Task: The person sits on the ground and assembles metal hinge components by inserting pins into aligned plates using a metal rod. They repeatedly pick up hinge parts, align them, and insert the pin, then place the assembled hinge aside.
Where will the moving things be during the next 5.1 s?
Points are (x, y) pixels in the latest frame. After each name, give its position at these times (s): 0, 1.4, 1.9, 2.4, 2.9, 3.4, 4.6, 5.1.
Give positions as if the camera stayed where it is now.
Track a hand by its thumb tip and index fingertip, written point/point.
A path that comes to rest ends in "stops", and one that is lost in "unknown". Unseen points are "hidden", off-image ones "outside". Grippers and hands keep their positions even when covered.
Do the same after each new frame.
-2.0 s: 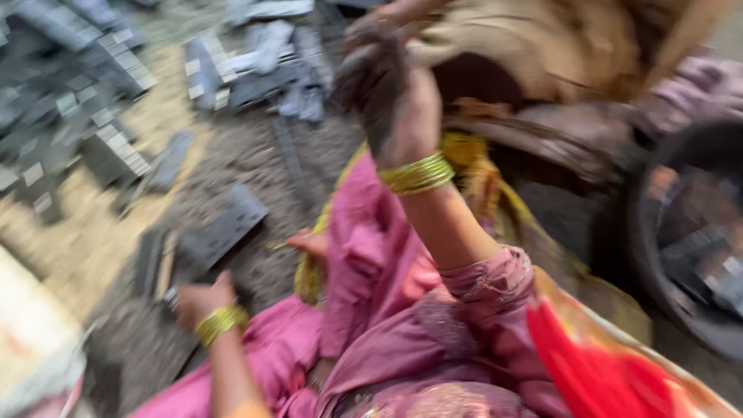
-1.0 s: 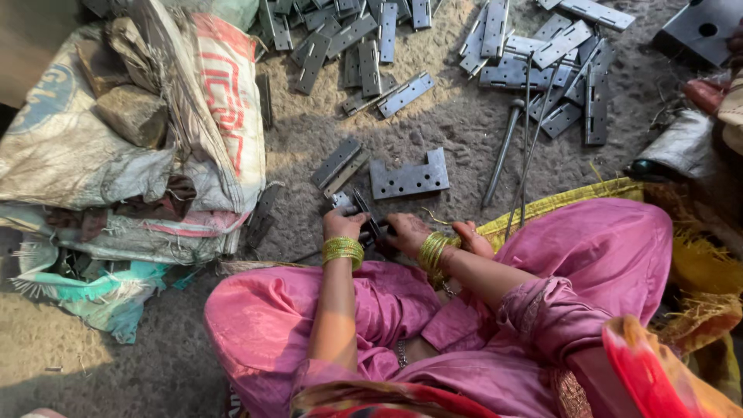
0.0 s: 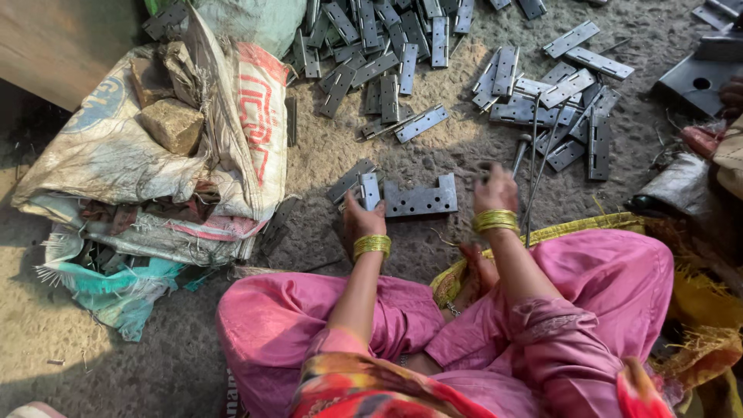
long steel bolt used as a hammer: (517, 160) (387, 132) (406, 185) (391, 190) (421, 130) (439, 157) (439, 106) (401, 107)
small stack of steel hinges: (370, 192) (374, 194) (395, 190) (405, 190) (389, 198) (356, 180) (398, 189) (407, 189)
left hand: (383, 208)/(355, 196) (373, 200)/(366, 192) (391, 199)/(376, 183) (390, 202)/(377, 194) (394, 205)/(380, 203) (357, 200)/(348, 195) (401, 200)/(387, 185) (407, 200)/(397, 187)
right hand: (469, 190)/(482, 178) (410, 149)/(407, 136) (416, 195)/(427, 196) (428, 190)/(427, 188) (439, 170)/(446, 173) (456, 181)/(464, 187) (460, 148)/(459, 156) (436, 168)/(440, 176)

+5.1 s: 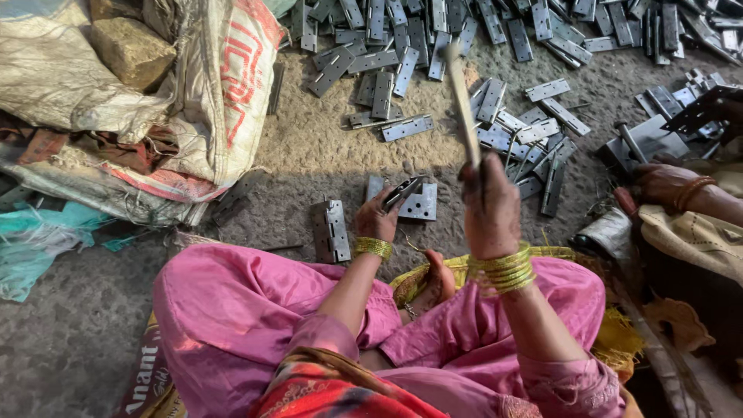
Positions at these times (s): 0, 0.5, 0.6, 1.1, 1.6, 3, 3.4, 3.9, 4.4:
long steel bolt used as a hammer: (464, 110) (459, 140) (409, 186) (423, 191) (487, 204) stops
bent wire hook: (517, 157) (517, 157) (517, 157) (517, 157) (517, 157) (542, 164) (516, 173) (473, 75) outside
small stack of steel hinges: (402, 193) (400, 195) (398, 197) (402, 201) (410, 179) hidden hidden hidden hidden
left hand: (399, 204)/(393, 188) (399, 205)/(392, 190) (401, 205)/(394, 188) (403, 206)/(399, 186) (425, 183)/(411, 182) (382, 209)/(377, 204) (401, 210)/(394, 197) (413, 214)/(401, 188) (412, 220)/(398, 188)
right hand: (460, 179)/(458, 188) (443, 198)/(450, 207) (427, 205)/(439, 215) (441, 207)/(452, 213) (432, 195)/(435, 192) (476, 190)/(482, 191) (476, 190)/(488, 174) (449, 144)/(454, 129) outside

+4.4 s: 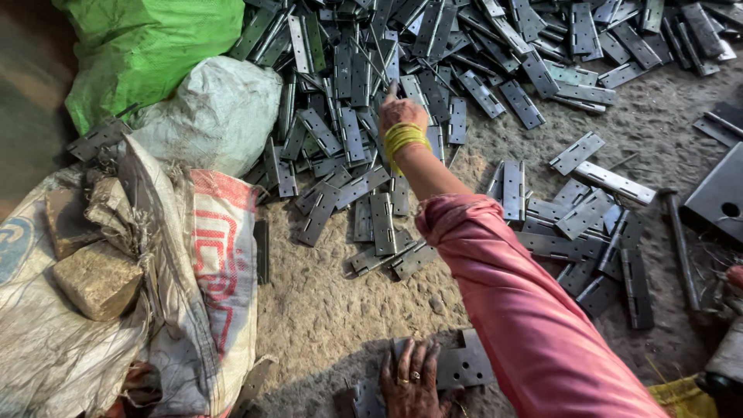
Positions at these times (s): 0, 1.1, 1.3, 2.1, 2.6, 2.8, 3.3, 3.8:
bent wire hook: (381, 67) (405, 107) (362, 59) (424, 241) (385, 183) (346, 113) (412, 201) outside
left hand: (461, 384)/(431, 343) (453, 384)/(426, 334) (450, 385)/(416, 341) (436, 344)/(417, 313) (456, 407)/(428, 361) (451, 417)/(430, 359) (448, 395)/(420, 343) outside/(197, 414)
right hand: (388, 102)/(392, 96) (436, 159)/(432, 124) (369, 97)/(374, 80) (452, 253)/(449, 220) (412, 226)/(403, 195) (366, 152)/(368, 131) (456, 270)/(447, 230) outside

